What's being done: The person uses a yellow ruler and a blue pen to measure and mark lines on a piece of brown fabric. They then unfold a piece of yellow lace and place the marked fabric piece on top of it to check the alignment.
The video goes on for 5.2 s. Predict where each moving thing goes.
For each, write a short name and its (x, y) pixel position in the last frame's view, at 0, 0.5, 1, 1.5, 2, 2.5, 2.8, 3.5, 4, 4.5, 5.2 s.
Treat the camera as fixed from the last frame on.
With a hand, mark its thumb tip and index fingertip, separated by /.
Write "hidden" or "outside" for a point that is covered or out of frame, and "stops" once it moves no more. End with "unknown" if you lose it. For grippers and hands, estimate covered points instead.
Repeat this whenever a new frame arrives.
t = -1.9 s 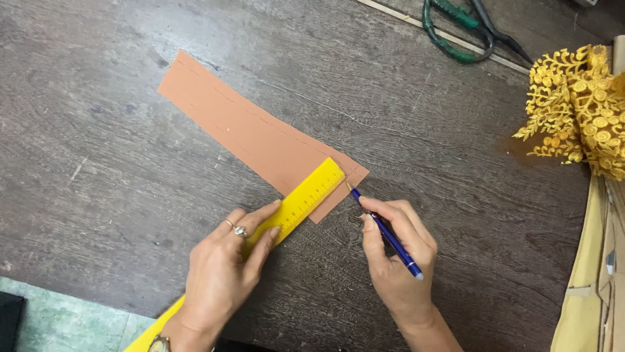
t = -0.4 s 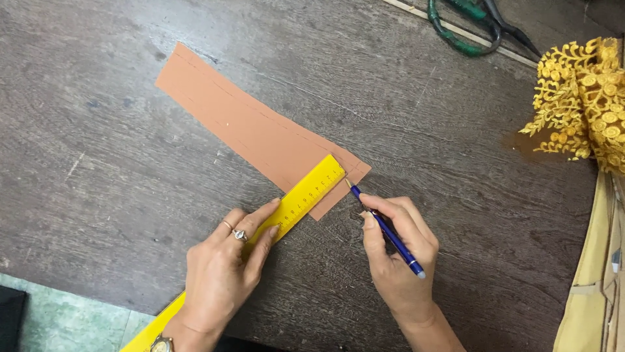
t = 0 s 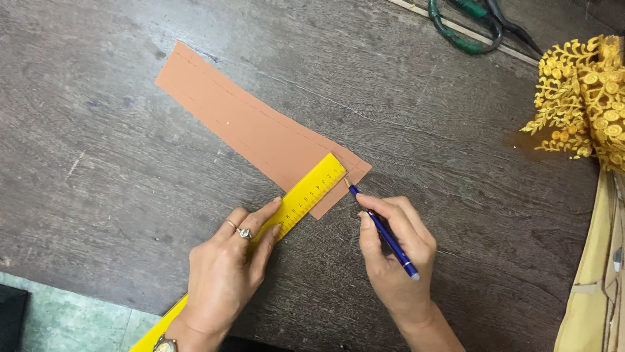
yellow ruler: (270, 227) (265, 226) (258, 236) (259, 238) (261, 237) (20, 145) outside (169, 162) (189, 134) (186, 130) (191, 129)
blue pen: (384, 230) (374, 246) (375, 242) (371, 242) (355, 257) (340, 271) (244, 220) (118, 35) outside outside outside
left hand: (275, 231)/(275, 201) (269, 230)/(270, 200) (260, 241)/(263, 213) (261, 243)/(264, 213) (263, 242)/(264, 213) (21, 147)/outside outside (189, 170)/(184, 120) (198, 154)/(183, 120) stops
right hand: (366, 214)/(359, 199) (351, 231)/(342, 215) (357, 227)/(347, 213) (352, 228)/(342, 214) (337, 242)/(326, 229) (324, 260)/(300, 240) (213, 259)/(208, 218) (98, 50)/(95, 55) outside outside outside/(183, 3)

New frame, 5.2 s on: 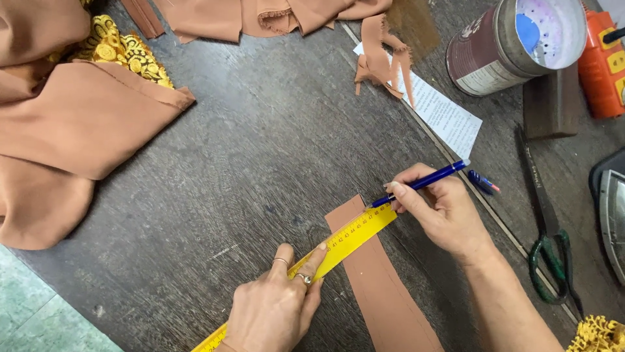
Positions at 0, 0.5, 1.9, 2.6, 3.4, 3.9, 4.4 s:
yellow ruler: (320, 261) (320, 262) (296, 273) (297, 271) (292, 271) outside (215, 261)
blue pen: (418, 184) (413, 189) (430, 193) (401, 204) (439, 207) (348, 321) outside
left hand: (321, 284)/(319, 246) (320, 286)/(318, 246) (302, 293)/(306, 257) (301, 291)/(304, 255) (297, 294)/(299, 257) outside/(324, 330) (197, 282)/(239, 245)
right hand: (393, 189)/(387, 192) (387, 195)/(382, 197) (404, 194)/(397, 194) (373, 209)/(369, 210) (412, 202)/(405, 206) outside/(322, 324) outside

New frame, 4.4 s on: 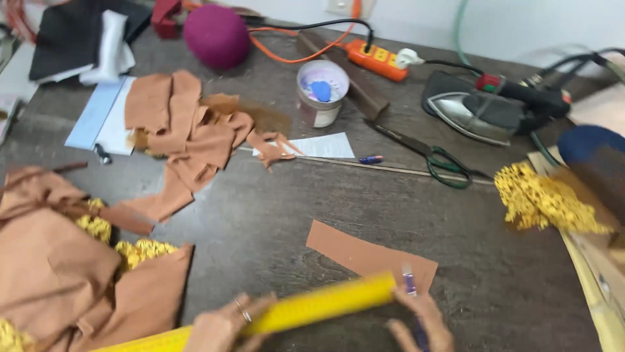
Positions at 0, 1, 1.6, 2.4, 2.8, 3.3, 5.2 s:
yellow ruler: (269, 316) (266, 188) (264, 190) (280, 176) (276, 179) (272, 185) hidden
blue pen: (414, 305) (546, 289) (525, 249) (525, 237) (527, 238) (525, 236) (611, 254)
small ragged brown fabric scrap: (272, 148) (272, 148) (276, 147) (273, 69) (273, 69) (273, 69) hidden
left hand: (267, 333)/(273, 294) (273, 185)/(270, 171) (278, 149)/(281, 148) (310, 172)/(302, 149) (315, 170)/(304, 152) (292, 170)/(297, 165) unknown
right hand: (392, 326)/(395, 291) (481, 293)/(477, 278) (464, 265)/(464, 249) (463, 262)/(465, 246) (463, 262)/(466, 246) (463, 261)/(466, 245) (533, 282)/(522, 264)

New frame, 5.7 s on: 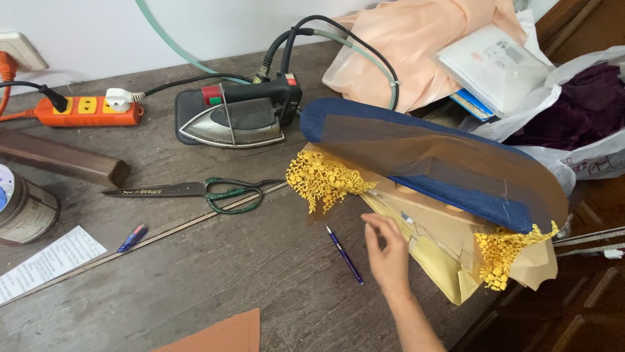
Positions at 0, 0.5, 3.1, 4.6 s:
tapered brown fabric piece: (220, 337) outside (191, 253) (191, 253)
brown mesh strip with yellow lace ends: (444, 161) (444, 161) (462, 170) (302, 342)
right hand: (366, 230)/(362, 217) (302, 261)/(297, 258) (375, 166)/(370, 170) (407, 254)/(409, 241)

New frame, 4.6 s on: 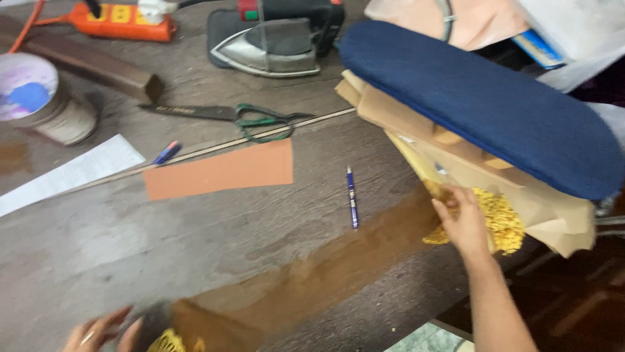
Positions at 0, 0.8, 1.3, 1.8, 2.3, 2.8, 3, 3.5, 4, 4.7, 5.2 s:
brown mesh strip with yellow lace ends: (317, 274) (313, 274) (309, 271) (299, 254) (207, 292) (212, 273) (212, 273) (225, 269) (238, 269) (221, 266) (224, 256)
right hand: (435, 202)/(440, 190) (352, 204)/(358, 188) (417, 192)/(423, 175) (499, 186)/(509, 185) (396, 209)/(401, 201) (366, 202)/(366, 193) (356, 209)/(360, 201) (346, 179)/(348, 178) (355, 185)/(356, 191) (368, 165)/(372, 172) (422, 154)/(424, 163)

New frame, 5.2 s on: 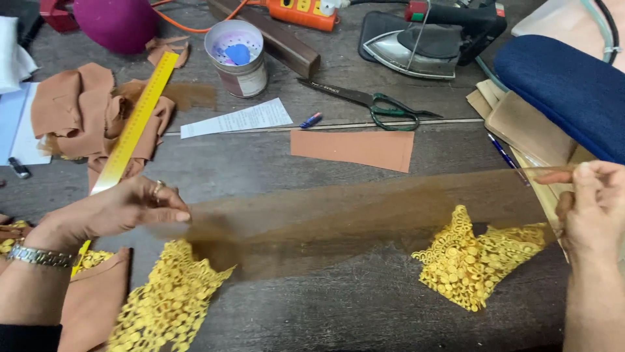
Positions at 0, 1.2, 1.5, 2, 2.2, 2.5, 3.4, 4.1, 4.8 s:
brown mesh strip with yellow lace ends: (361, 207) (308, 185) (306, 193) (339, 316) (337, 305) stops
brown mesh strip with yellow lace ends: (317, 249) (317, 249) (317, 249) (317, 249) (317, 249) (335, 231) (330, 233) (313, 189) (308, 160)
left hand: (183, 219)/(190, 224) (135, 166)/(139, 166) (134, 191)/(135, 186) (160, 310)/(158, 314) (189, 281)/(164, 284) (234, 212)/(220, 196) (157, 224)/(174, 206) (156, 202)/(147, 201) unknown
right hand: (586, 162)/(585, 172) (534, 163)/(544, 159) (542, 170)/(538, 160) (511, 273)/(496, 271) (493, 250)/(490, 250) (448, 220)/(454, 204) (506, 208)/(492, 202) (492, 157)/(495, 159) (543, 134)/(548, 131)

